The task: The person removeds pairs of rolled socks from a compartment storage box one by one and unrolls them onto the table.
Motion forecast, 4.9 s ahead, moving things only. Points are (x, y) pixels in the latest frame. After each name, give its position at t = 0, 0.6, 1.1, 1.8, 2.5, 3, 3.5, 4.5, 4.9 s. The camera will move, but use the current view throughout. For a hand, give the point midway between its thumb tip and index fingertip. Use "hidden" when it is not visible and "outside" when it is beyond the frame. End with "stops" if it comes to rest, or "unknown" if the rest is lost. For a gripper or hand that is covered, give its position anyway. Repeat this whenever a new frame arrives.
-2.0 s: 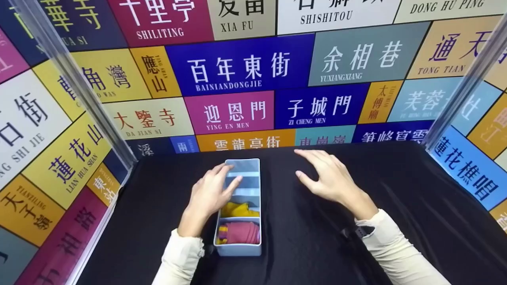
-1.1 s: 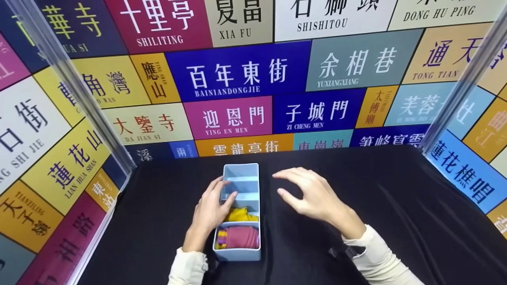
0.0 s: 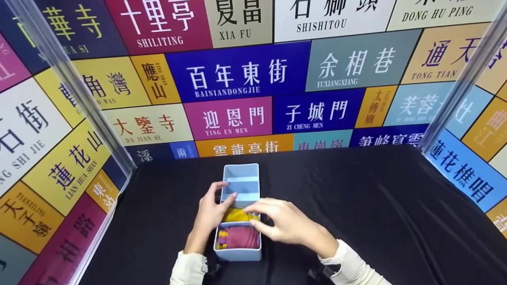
pink sock with purple cuff and yellow toe: (238, 237) (238, 237) (235, 238) (235, 238) (235, 238) (236, 237) (236, 236) (254, 212) (273, 209)
pink sock with purple cuff and yellow toe: (238, 237) (238, 237) (235, 238) (235, 238) (235, 238) (236, 237) (236, 236) (254, 212) (273, 209)
right hand: (252, 214) (251, 230) (248, 233) (251, 239) (255, 239) (254, 239) (253, 237) (268, 209) (284, 203)

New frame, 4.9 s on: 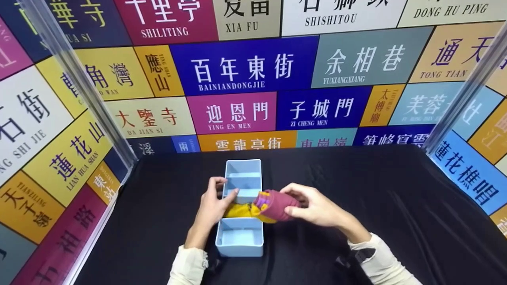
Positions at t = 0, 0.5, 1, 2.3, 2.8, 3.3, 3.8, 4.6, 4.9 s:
pink sock with purple cuff and yellow toe: (276, 206) (291, 212) (291, 213) (294, 211) (290, 207) (288, 206) (287, 206) (288, 203) (287, 201)
pink sock with purple cuff and yellow toe: (276, 206) (291, 212) (291, 213) (296, 210) (291, 207) (289, 206) (289, 206) (290, 203) (290, 201)
left hand: (237, 182) (238, 181) (237, 181) (291, 212) (299, 226) stops
right hand: (287, 201) (303, 204) (301, 203) (302, 204) (300, 202) (300, 197) stops

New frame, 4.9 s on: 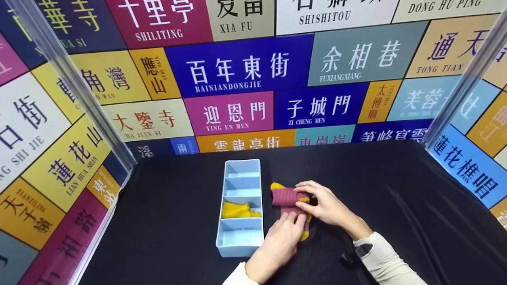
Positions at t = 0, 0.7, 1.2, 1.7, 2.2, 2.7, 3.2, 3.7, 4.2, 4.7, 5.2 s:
pink sock with purple cuff and yellow toe: (287, 199) (288, 203) (287, 201) (286, 201) (285, 199) (284, 195) (283, 194) (282, 194) (282, 193) (281, 191) (281, 189)
left hand: (303, 224) (301, 227) (301, 228) (303, 225) (303, 222) (306, 225) (307, 226) (307, 226) (307, 223) (305, 207) (304, 201)
right hand: (300, 194) (298, 193) (299, 184) (298, 182) (297, 182) (302, 175) (301, 176) (302, 176) (302, 171) (303, 170) (306, 174)

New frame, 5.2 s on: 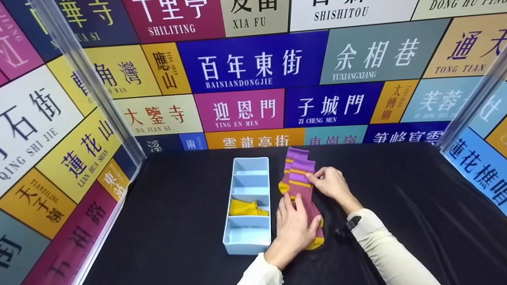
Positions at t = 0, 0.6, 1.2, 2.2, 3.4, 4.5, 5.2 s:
pink sock with purple cuff and yellow toe: (303, 194) (310, 194) (312, 199) (323, 201) (331, 203) stops
left hand: (313, 201) (307, 198) (303, 206) (309, 208) (296, 188) (241, 181) (240, 182)
right hand: (315, 174) (326, 168) (327, 184) (333, 191) (309, 174) (282, 190) (260, 205)

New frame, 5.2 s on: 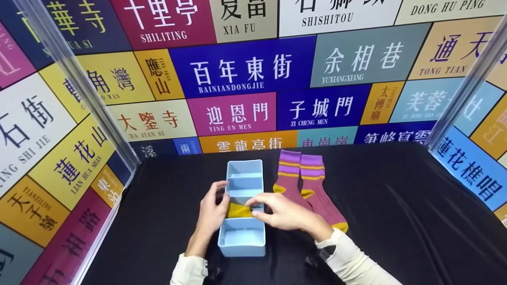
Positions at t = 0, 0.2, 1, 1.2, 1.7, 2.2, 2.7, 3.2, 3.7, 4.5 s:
pair of mustard yellow socks: (240, 211) (240, 211) (239, 210) (239, 210) (239, 210) (241, 208) (241, 202) (255, 192) (282, 194) (334, 192)
right hand: (254, 206) (250, 205) (244, 208) (247, 207) (248, 209) (249, 203) (249, 198) (264, 187) (292, 185) (342, 180)

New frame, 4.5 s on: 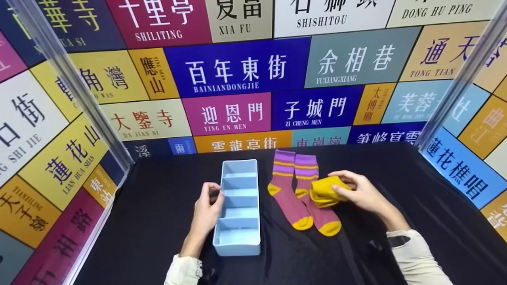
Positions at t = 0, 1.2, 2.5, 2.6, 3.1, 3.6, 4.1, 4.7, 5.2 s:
pair of mustard yellow socks: (328, 191) (339, 197) (341, 196) (340, 196) (339, 196) (337, 196) stops
left hand: (227, 187) (324, 198) (345, 214) (345, 215) (347, 217) stops
right hand: (335, 179) (346, 189) (348, 184) (346, 186) (347, 185) (338, 174) (340, 169) (339, 166) (342, 162)

